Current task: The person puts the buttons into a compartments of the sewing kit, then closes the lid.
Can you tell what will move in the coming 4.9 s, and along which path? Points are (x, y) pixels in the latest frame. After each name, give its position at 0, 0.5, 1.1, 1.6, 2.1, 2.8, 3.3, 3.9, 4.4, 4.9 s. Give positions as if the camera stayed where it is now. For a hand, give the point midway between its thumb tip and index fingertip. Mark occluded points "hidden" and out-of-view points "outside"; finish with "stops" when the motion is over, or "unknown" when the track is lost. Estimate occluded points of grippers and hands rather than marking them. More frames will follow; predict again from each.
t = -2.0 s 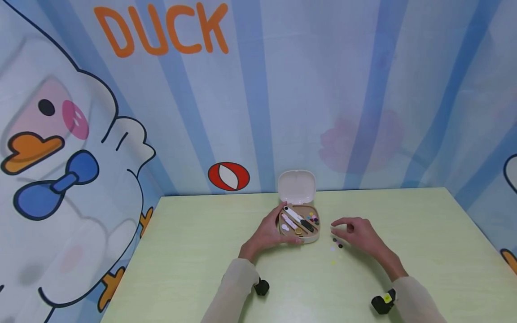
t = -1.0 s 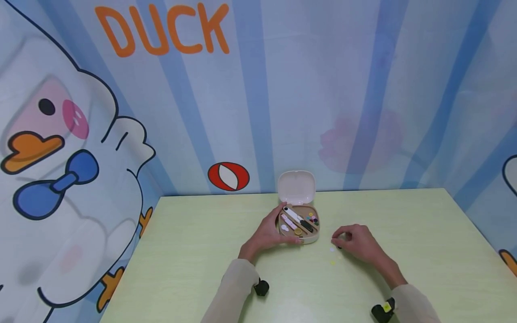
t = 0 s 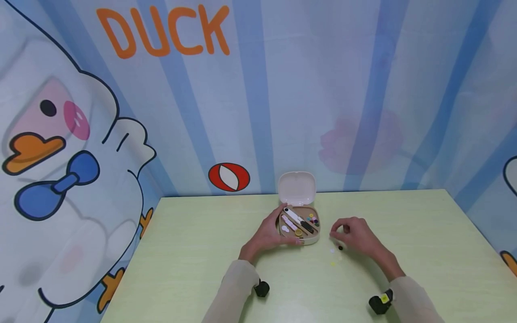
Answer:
dark gray button: (330, 235) (325, 225) (315, 217) (307, 214) stops
right hand: (324, 228) (320, 220) (309, 214) (303, 210) (301, 210) (306, 204) (319, 209) (330, 223) (332, 235) (332, 239)

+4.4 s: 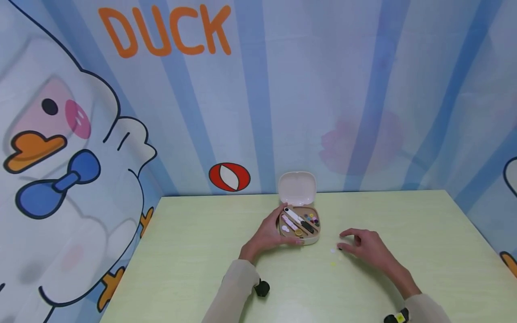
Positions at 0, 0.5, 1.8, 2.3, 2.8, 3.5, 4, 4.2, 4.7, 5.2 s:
black button: (340, 249) (340, 247) (340, 247) (336, 238) (326, 225) (317, 217) stops
right hand: (332, 235) (332, 239) (333, 239) (329, 230) (320, 219) (310, 211) stops

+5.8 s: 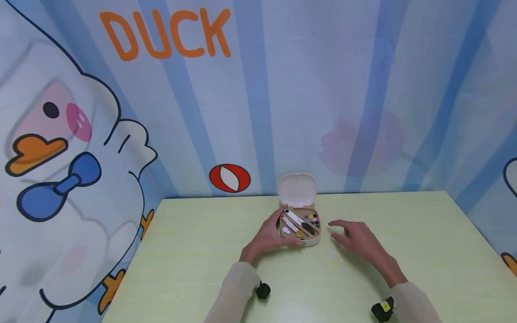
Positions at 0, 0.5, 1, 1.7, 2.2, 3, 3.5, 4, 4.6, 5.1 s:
light pink button: (337, 247) (337, 247) (337, 247) (338, 247) (340, 248) (338, 245) (334, 241) (326, 230) (318, 216) (309, 208)
right hand: (324, 225) (328, 237) (330, 241) (333, 241) (333, 242) (331, 239) (327, 235) (321, 225) (314, 213) (306, 206)

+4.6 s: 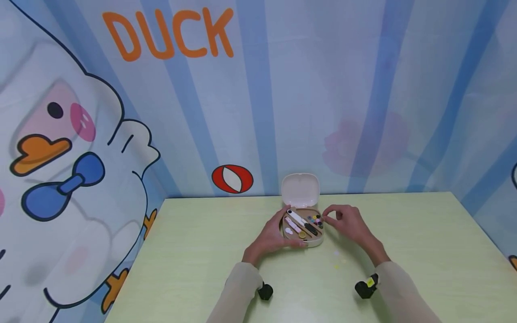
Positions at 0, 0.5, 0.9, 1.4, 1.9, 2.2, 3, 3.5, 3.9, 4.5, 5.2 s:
light pink button: (322, 217) (312, 209) (308, 212) (304, 214) stops
right hand: (317, 214) (309, 207) (304, 207) (301, 208) (303, 207) (315, 213) (324, 245) (327, 251) stops

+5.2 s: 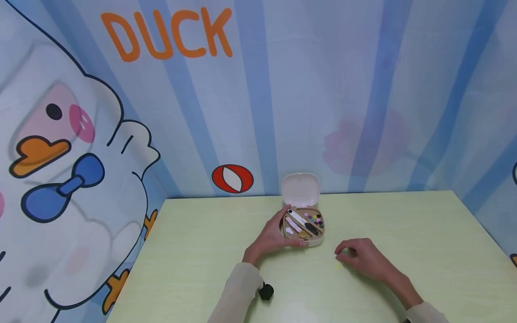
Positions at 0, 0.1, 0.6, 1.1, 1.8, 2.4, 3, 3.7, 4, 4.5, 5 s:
white button: (336, 255) (335, 255) (333, 252) (330, 246) (328, 226) (320, 213) (311, 212) stops
right hand: (329, 248) (328, 248) (327, 244) (324, 238) (323, 221) (314, 211) (306, 208) (306, 207) (310, 207) (321, 217) (330, 235)

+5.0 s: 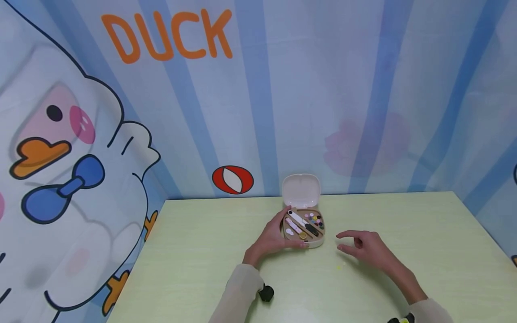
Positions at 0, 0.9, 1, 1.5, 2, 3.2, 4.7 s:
pale translucent button: (344, 263) (344, 265) (344, 265) (345, 265) (346, 260) (321, 215) (316, 212)
right hand: (330, 236) (335, 257) (335, 257) (336, 259) (338, 251) (315, 213) (310, 210)

